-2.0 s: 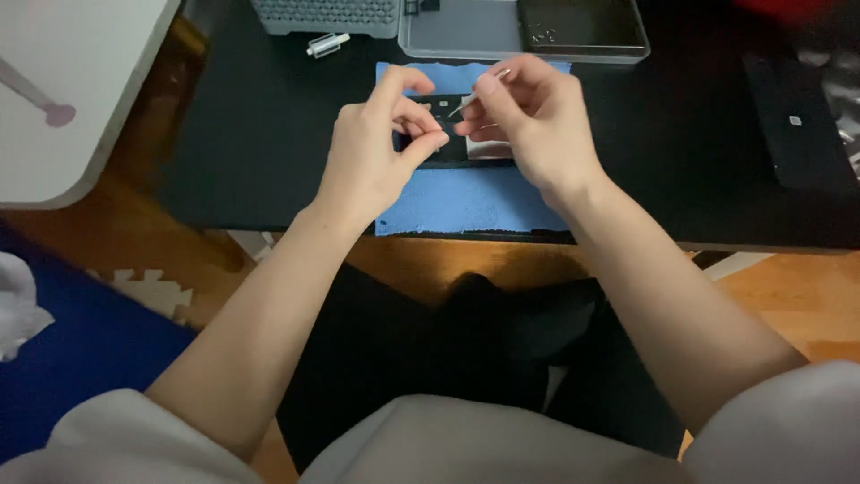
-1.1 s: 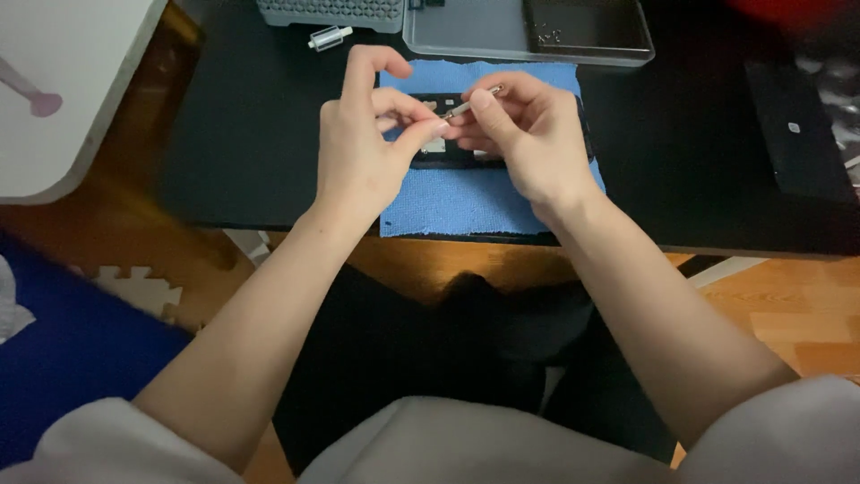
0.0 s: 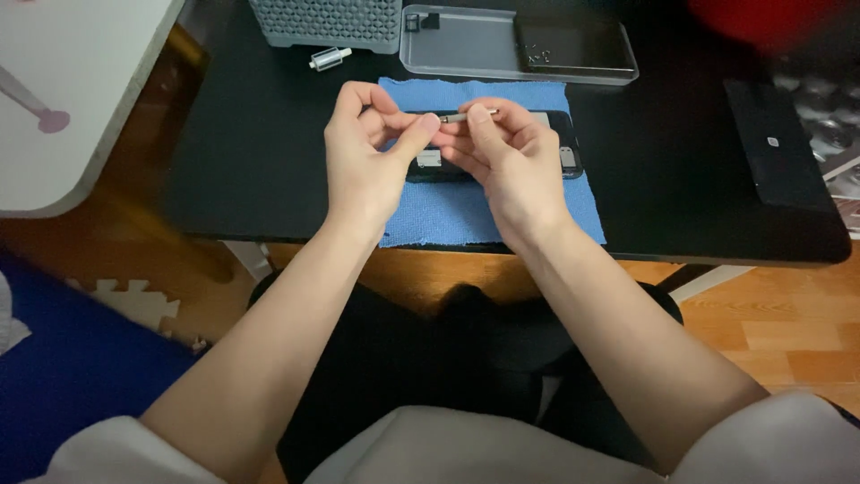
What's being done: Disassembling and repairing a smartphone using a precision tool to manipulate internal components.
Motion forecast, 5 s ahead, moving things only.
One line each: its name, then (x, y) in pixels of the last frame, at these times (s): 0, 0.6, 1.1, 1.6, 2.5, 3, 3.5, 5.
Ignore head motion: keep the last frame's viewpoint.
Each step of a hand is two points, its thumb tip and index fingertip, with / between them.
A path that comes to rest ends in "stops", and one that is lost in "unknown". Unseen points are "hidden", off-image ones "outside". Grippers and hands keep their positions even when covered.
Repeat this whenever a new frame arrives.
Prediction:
thin silver precision screwdriver: (465, 116) (474, 111) (457, 107) (459, 114) (428, 129) (428, 134) (430, 134) hidden
left hand: (433, 120)/(395, 113) (444, 113)/(415, 112) (430, 136)/(412, 115) (429, 145)/(408, 123) (424, 161)/(414, 121) (393, 159)/(406, 116) (375, 149)/(384, 109) (434, 176)/(415, 77)
right hand: (473, 109)/(458, 112) (482, 95)/(481, 116) (456, 91)/(451, 103) (452, 104)/(452, 119) (420, 128)/(421, 134) (417, 136)/(420, 144) (417, 143)/(431, 146) (400, 133)/(439, 150)

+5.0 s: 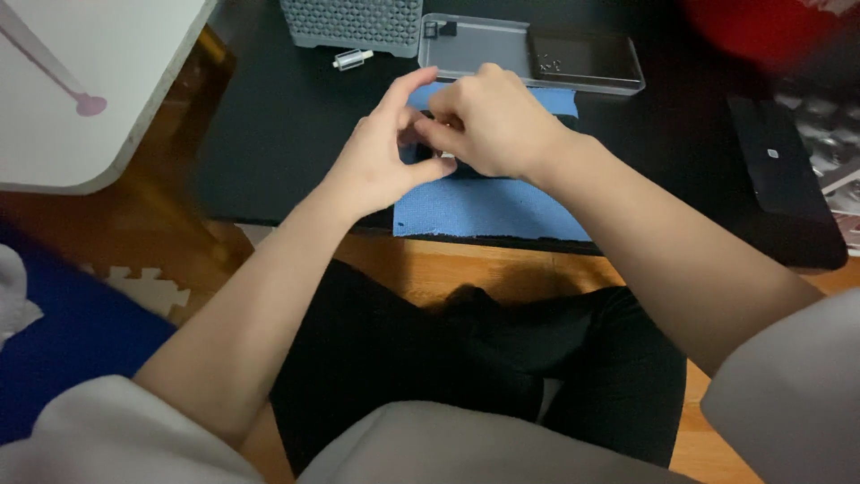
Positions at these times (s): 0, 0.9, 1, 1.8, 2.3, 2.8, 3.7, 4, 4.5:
small black phone cover piece: (447, 28) (447, 28) (447, 28) (447, 28) (447, 28) (442, 53) (431, 107) (444, 112) (444, 122)
left hand: (452, 164)/(438, 70) (410, 138)/(425, 75) (411, 139)/(426, 78) (411, 169)/(436, 161) (435, 56)/(452, 41) (444, 58)/(452, 31) (430, 116)/(439, 96) (432, 110)/(439, 103) (435, 115)/(439, 109)
right hand: (421, 123)/(457, 141) (431, 124)/(455, 135) (424, 126)/(454, 145) (509, 110)/(510, 123) (517, 116)/(518, 123) stops

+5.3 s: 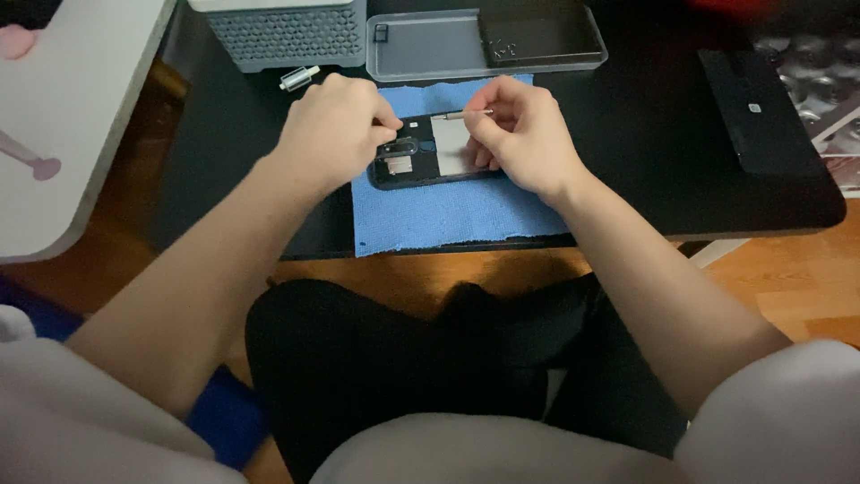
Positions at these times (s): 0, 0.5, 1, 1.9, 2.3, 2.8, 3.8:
thin silver precision screwdriver: (462, 114) (464, 115) (464, 113) (570, 97) (575, 93) (574, 100) (427, 100)
left hand: (386, 127)/(394, 128) (393, 142)/(384, 123) (400, 132)/(365, 130) (505, 54)/(503, 57) (495, 57)/(502, 58) (438, 39)/(442, 47) (385, 113)/(398, 104)
right hand: (466, 115)/(467, 119) (465, 118)/(468, 122) (465, 112)/(468, 119) (572, 97)/(572, 107) (578, 93)/(577, 104) (571, 107)/(578, 106) (430, 105)/(427, 98)

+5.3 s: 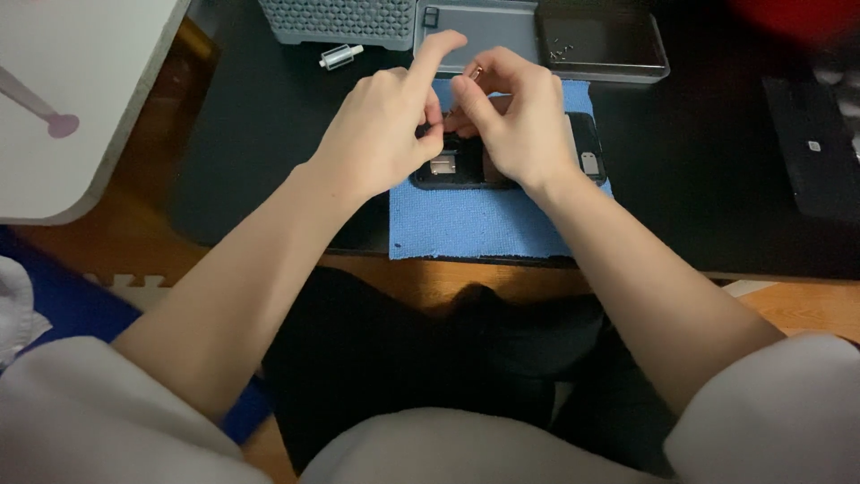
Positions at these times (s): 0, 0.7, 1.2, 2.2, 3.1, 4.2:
thin silver precision screwdriver: (465, 90) (477, 64) (432, 95) (430, 105) (433, 109) (438, 92)
left hand: (436, 128)/(462, 47) (450, 99)/(444, 12) (371, 75)/(384, 41) (339, 91)/(359, 61) (380, 130)/(386, 80) (410, 130)/(424, 75)
right hand: (456, 81)/(460, 89) (465, 57)/(470, 66) (417, 92)/(426, 102) (416, 104)/(425, 115) (418, 103)/(427, 114) (423, 132)/(453, 154)

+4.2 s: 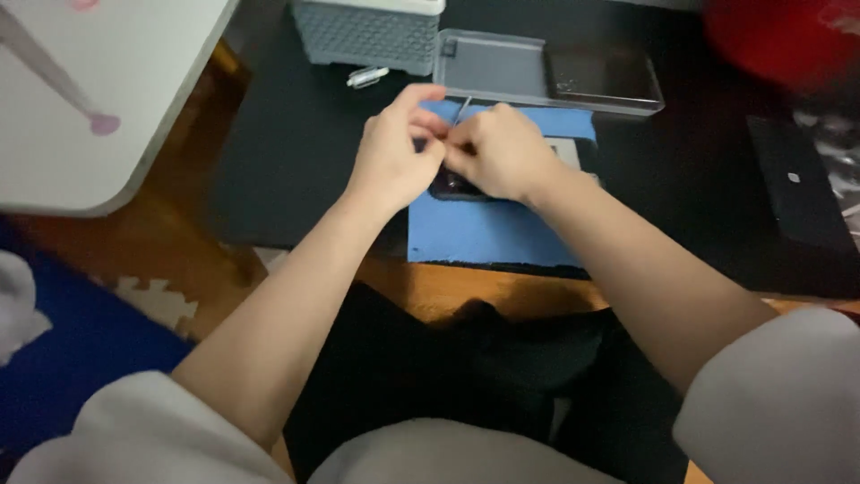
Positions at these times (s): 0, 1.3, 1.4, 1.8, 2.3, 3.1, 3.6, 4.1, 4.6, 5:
thin silver precision screwdriver: (460, 113) (456, 115) (455, 116) (449, 118) (452, 120) (452, 120) (450, 137) (444, 127) (513, 137) (568, 145)
left hand: (434, 145)/(449, 96) (402, 143)/(425, 121) (406, 143)/(434, 122) (409, 148)/(438, 131) (417, 155)/(437, 138) (407, 158)/(435, 140) (408, 159)/(435, 140) (408, 163)/(434, 138) (405, 160)/(425, 144) (409, 166)/(436, 143)
right hand: (444, 148)/(470, 169) (451, 118)/(452, 99) (451, 118)/(451, 104) (448, 125)/(447, 112) (449, 125)/(448, 113) (436, 125)/(455, 134) (429, 100)/(484, 138) (444, 131)/(440, 126) (422, 130)/(455, 138) (435, 121)/(493, 148)

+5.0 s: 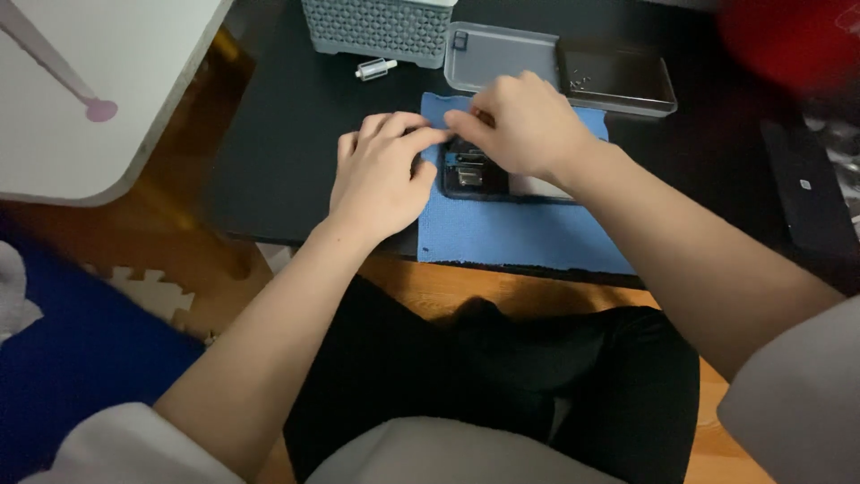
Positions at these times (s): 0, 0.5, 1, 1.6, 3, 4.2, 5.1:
thin silver precision screwdriver: (585, 145) (653, 157) (651, 162) (656, 162) (504, 142) (449, 102) (447, 98)
left hand: (421, 162)/(449, 138) (542, 75)/(544, 79) (564, 73)/(573, 79) (586, 67)/(593, 62) (465, 157)/(451, 146) (398, 73)/(425, 74) (392, 85)/(412, 69)
right hand: (449, 115)/(507, 145) (651, 145)/(641, 171) (652, 149)/(652, 186) (645, 164)/(651, 167) (501, 140)/(495, 141) (452, 103)/(452, 103) (452, 111)/(450, 109)

